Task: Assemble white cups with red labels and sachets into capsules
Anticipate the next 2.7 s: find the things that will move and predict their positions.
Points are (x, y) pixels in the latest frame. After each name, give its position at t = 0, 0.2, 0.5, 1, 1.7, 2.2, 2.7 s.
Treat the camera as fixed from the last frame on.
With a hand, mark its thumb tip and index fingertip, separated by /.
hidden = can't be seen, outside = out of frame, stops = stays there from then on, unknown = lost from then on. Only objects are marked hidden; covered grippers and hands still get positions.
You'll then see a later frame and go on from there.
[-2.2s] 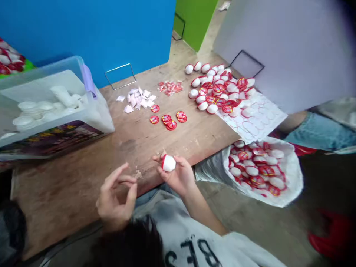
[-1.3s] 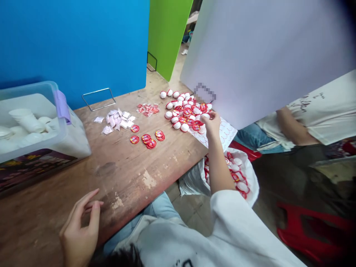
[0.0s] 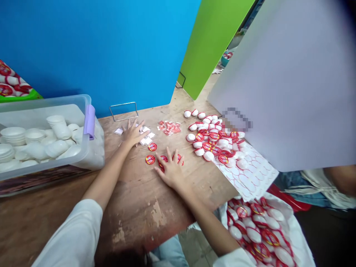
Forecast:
round red label: (150, 159) (150, 159) (146, 164) (145, 172) stops
round red label: (152, 147) (152, 147) (152, 147) (152, 148) (159, 171) hidden hidden
round red label: (179, 159) (179, 161) (177, 160) (177, 160) (177, 176) (176, 189) (177, 192)
bunch of round red labels: (163, 162) (161, 162) (162, 163) (158, 193) (158, 193) (150, 204) (150, 205)
bunch of white sachets: (139, 134) (140, 135) (138, 135) (138, 136) (139, 136) (137, 143) (137, 155)
left hand: (148, 132)/(145, 122) (152, 137)/(148, 127) (151, 137)/(148, 128) (151, 136)/(148, 128) (150, 136)/(147, 129) (148, 142)/(147, 135) (145, 153)/(149, 147)
right hand: (155, 167)/(156, 153) (148, 171)/(150, 157) (144, 177)/(146, 163) (145, 161)/(149, 150) (161, 184)/(161, 169) (155, 205)/(154, 186) (155, 207)/(154, 189)

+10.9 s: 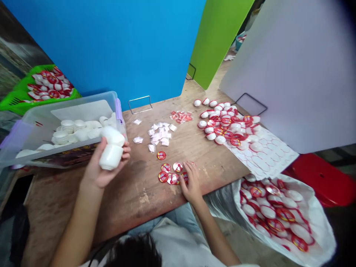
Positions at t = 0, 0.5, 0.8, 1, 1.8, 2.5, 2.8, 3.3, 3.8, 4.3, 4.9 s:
stack of white cups: (112, 150) (139, 165) (143, 169) (141, 170) (142, 172) (138, 185) (133, 186) (135, 183) (130, 187) (131, 189) (134, 191)
white cup: hidden hidden hidden hidden hidden (159, 168) (147, 173) (146, 180) (140, 183) (146, 187) (151, 166)
small white sachet: hidden hidden hidden hidden (165, 146) (159, 156) (146, 162) (149, 168) (142, 172) (147, 178) (149, 159)
left hand: (108, 138)/(125, 136) (144, 160)/(142, 161) (149, 166)/(147, 166) (146, 166)/(144, 167) (147, 170)/(144, 165) (146, 181)/(144, 176) (139, 180)/(135, 175) (147, 184)/(139, 175) (141, 185)/(135, 177) unknown
right hand: (181, 176)/(183, 164) (183, 175)/(183, 163) (183, 175)/(182, 163) (180, 164)/(176, 157) (167, 145)/(165, 146) (161, 158)/(158, 158) (149, 163)/(147, 164) (153, 168)/(150, 171) (145, 173)/(142, 173) (151, 178)/(148, 179) (152, 161)/(152, 161)

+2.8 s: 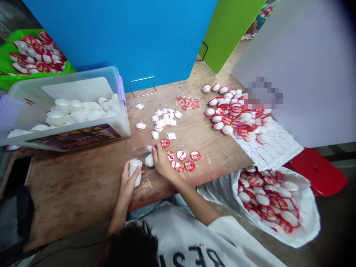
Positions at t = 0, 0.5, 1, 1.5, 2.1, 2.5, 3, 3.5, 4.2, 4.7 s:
stack of white cups: (135, 171) (138, 169) (132, 173) (134, 175) (136, 177) (149, 172) (123, 177) (157, 183) (156, 192) (137, 165)
white cup: (150, 159) (150, 166) (144, 169) (151, 173) (155, 153) stops
small white sachet: (150, 148) (152, 154) (145, 158) (152, 165) (153, 145) (162, 157) (144, 161) (159, 168) (164, 169) (159, 167)
left hand: (142, 166)/(137, 161) (150, 170)/(141, 161) (145, 171)/(137, 163) unknown
right hand: (152, 149)/(150, 150) (157, 155)/(154, 157) (149, 159)/(146, 159) (157, 165)/(153, 165) (157, 147)/(155, 147) (164, 158)/(161, 160) (148, 162)/(147, 164) (161, 166)/(158, 167) (167, 170)/(163, 169) (160, 168)/(158, 168)

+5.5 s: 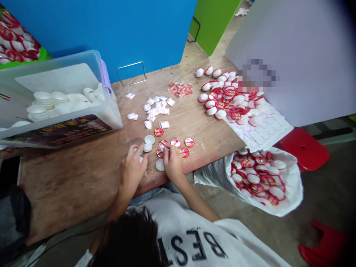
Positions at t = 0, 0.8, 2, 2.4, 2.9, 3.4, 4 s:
stack of white cups: (138, 154) (144, 167) (148, 174) (143, 176) (126, 176) (144, 176) (121, 174)
white cup: hidden hidden hidden (150, 172) (134, 139) stops
small white sachet: (162, 147) (172, 152) (162, 173) (161, 172) hidden hidden hidden
left hand: (145, 155)/(143, 145) (149, 163)/(148, 159) (153, 176)/(145, 160) (149, 180)/(144, 168) (127, 175)/(128, 165) (146, 179)/(145, 169) (128, 177)/(118, 167)
right hand: (165, 149)/(162, 149) (173, 151)/(171, 150) (149, 178)/(149, 167) (151, 177)/(148, 168) (137, 141)/(136, 134) (145, 184)/(151, 178) (153, 182)/(149, 177)

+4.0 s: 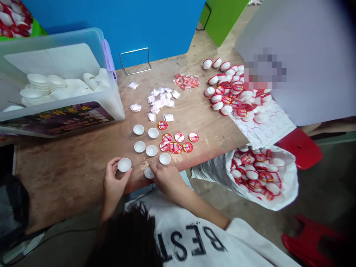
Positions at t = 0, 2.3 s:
white cup: (149, 172) (143, 178)
black smartphone: (6, 160) outside
left hand: (131, 169)/(121, 159) outside

